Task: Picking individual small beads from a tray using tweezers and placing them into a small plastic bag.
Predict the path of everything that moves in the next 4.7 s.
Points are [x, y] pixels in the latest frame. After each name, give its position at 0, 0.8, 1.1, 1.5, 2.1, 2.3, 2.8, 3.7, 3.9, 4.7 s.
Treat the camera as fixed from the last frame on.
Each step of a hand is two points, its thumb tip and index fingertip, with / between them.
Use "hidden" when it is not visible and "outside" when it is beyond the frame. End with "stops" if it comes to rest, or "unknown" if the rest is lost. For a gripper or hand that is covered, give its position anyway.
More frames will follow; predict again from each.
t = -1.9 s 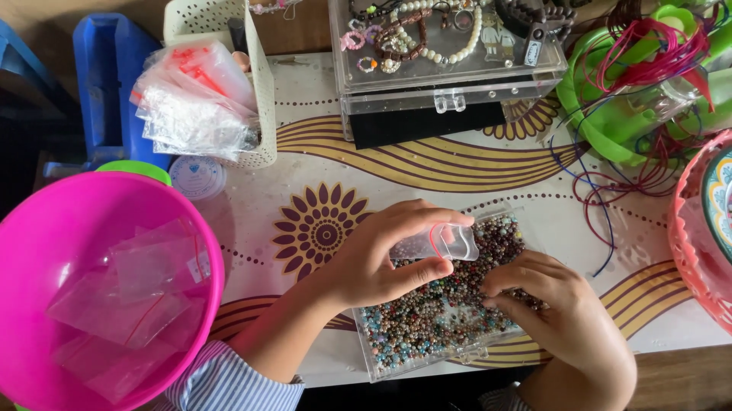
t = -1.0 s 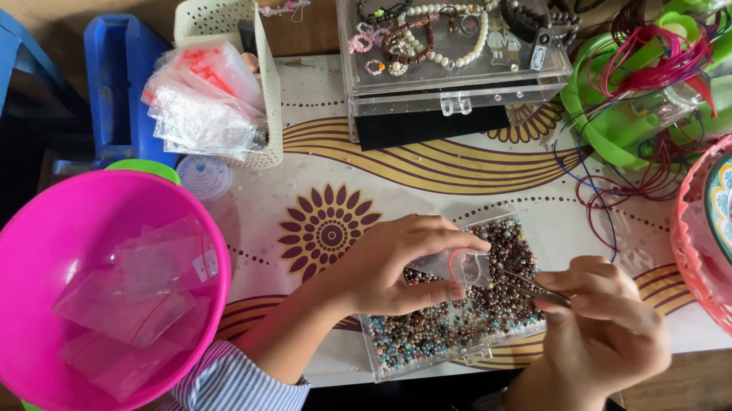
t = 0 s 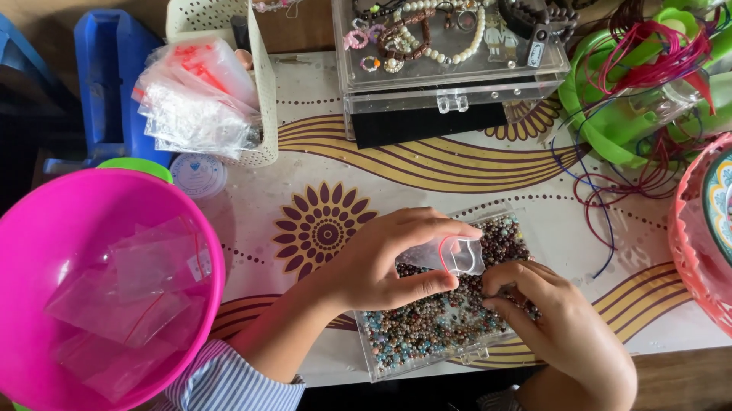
small clear zip bag with red stripe: [444, 255] [444, 249] [442, 247] [443, 249] [440, 248] [440, 246] [441, 248] [444, 257] [444, 257] [449, 272]
metal tweezers: [510, 295] [543, 309] [503, 292] [509, 297] [567, 295] [507, 301] [498, 301] [522, 313] [498, 308] [557, 311]
left hand: [455, 283]/[476, 236] [454, 277]/[476, 232] [453, 275]/[473, 228] [456, 278]/[475, 230] [451, 275]/[473, 230] [451, 275]/[470, 228] [452, 276]/[473, 231] [455, 286]/[477, 240] [455, 285]/[477, 239] [455, 304]/[484, 255]
right hand: [487, 302]/[488, 294] [524, 313]/[517, 309] [485, 300]/[480, 289] [496, 301]/[488, 300] [536, 280]/[551, 288] [488, 311]/[482, 297] [479, 306]/[474, 299] [502, 314]/[494, 302] [479, 312]/[473, 304] [528, 303]/[549, 296]

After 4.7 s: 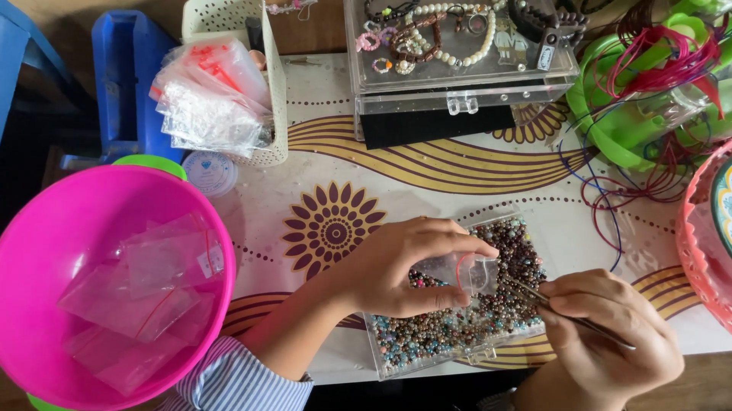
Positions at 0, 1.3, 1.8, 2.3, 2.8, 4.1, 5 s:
small clear zip bag with red stripe: [460, 272] [457, 266] [458, 262] [458, 263] [459, 271] [457, 260] [453, 244]
metal tweezers: [566, 312] [570, 312] [492, 308] [495, 308] [550, 315] [495, 307] [497, 311]
left hand: [466, 303]/[494, 255] [462, 296]/[490, 248] [468, 294]/[490, 243] [468, 294]/[490, 246] [467, 306]/[496, 254] [468, 292]/[490, 242] [468, 275]/[484, 225]
right hand: [538, 303]/[558, 297] [545, 311]/[560, 300] [476, 315]/[469, 303] [479, 312]/[467, 300] [532, 315]/[546, 302] [479, 311]/[471, 303] [479, 317]/[473, 311]

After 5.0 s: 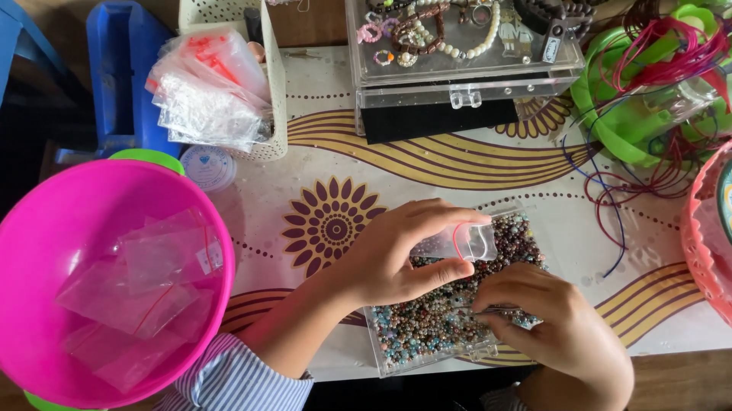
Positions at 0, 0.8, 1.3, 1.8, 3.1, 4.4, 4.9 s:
small clear zip bag with red stripe: [455, 241] [461, 260] [453, 236] [454, 239] [451, 235] [453, 237] [462, 261]
metal tweezers: [499, 308] [547, 335] [505, 323] [488, 318] [502, 323] [531, 304] [577, 313]
left hand: [470, 272]/[487, 221] [469, 291]/[495, 242] [470, 265]/[482, 218] [469, 267]/[484, 219] [468, 264]/[481, 217] [459, 261]/[486, 215] [469, 292]/[495, 242]
right hand: [480, 314]/[475, 308] [530, 344]/[526, 332] [480, 323]/[478, 318] [467, 323]/[461, 319] [480, 326]/[473, 323] [511, 309]/[504, 304] [556, 315]/[564, 302]

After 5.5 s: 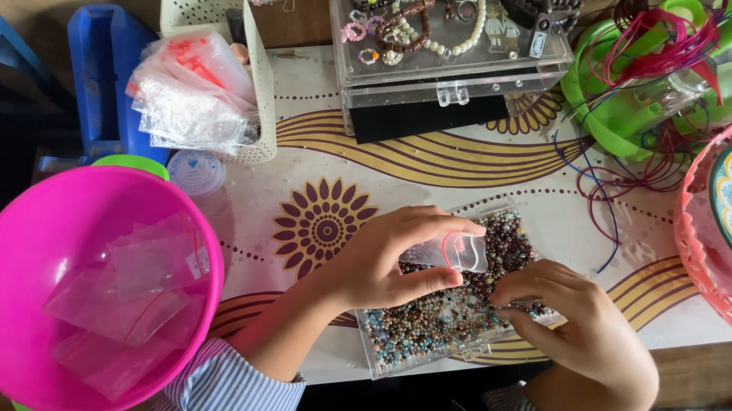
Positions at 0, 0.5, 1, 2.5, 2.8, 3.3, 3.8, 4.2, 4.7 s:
small clear zip bag with red stripe: [446, 250] [446, 251] [454, 274] [450, 246] [454, 254] [449, 263] [447, 256] [449, 260] [448, 266]
metal tweezers: [523, 301] [515, 300] [540, 316] [523, 293] [544, 295] [561, 292] [520, 315] [553, 324] [545, 313]
left hand: [459, 282]/[480, 232] [460, 282]/[481, 232] [463, 310]/[490, 259] [461, 272]/[476, 230] [466, 287]/[481, 241] [464, 297]/[481, 251] [460, 292]/[479, 243] [459, 296]/[480, 247] [460, 302]/[480, 253]
right hand: [503, 312]/[495, 304] [496, 304]/[489, 303] [520, 317]/[519, 309] [508, 295]/[503, 293] [528, 296]/[517, 294] [540, 290]/[541, 285] [514, 317]/[502, 309] [544, 326]/[531, 320] [533, 308]/[530, 306]

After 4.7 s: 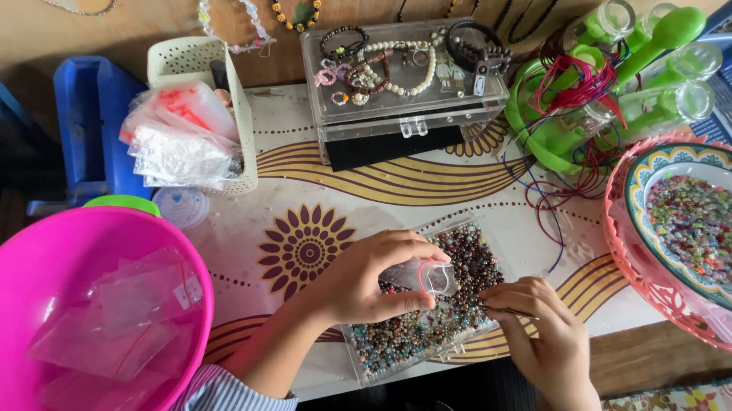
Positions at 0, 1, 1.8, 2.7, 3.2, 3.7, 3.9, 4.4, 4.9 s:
metal tweezers: [503, 309] [482, 305] [492, 309] [476, 313] [519, 322] [477, 317] [473, 311] [530, 316] [482, 309]
right hand: [494, 306]/[491, 305] [472, 308]/[467, 302] [482, 308]/[476, 307] [465, 313]/[461, 309] [502, 300]/[507, 317] [465, 315]/[463, 309] [461, 312]/[460, 307] [512, 298]/[517, 311] [474, 306]/[473, 305]

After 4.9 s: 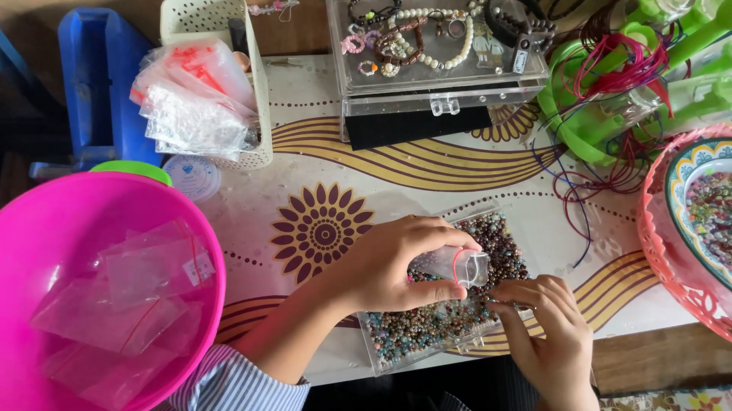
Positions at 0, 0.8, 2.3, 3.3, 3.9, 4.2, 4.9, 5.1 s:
metal tweezers: [507, 303] [552, 319] [501, 303] [516, 291] [502, 293] [543, 320] [502, 288] [504, 289]
right hand: [498, 300]/[498, 298] [536, 299]/[546, 312] [493, 300]/[489, 299] [504, 288]/[502, 288] [494, 286]/[491, 287] [537, 312]/[545, 327] [494, 283]/[491, 285] [498, 285]/[493, 286]

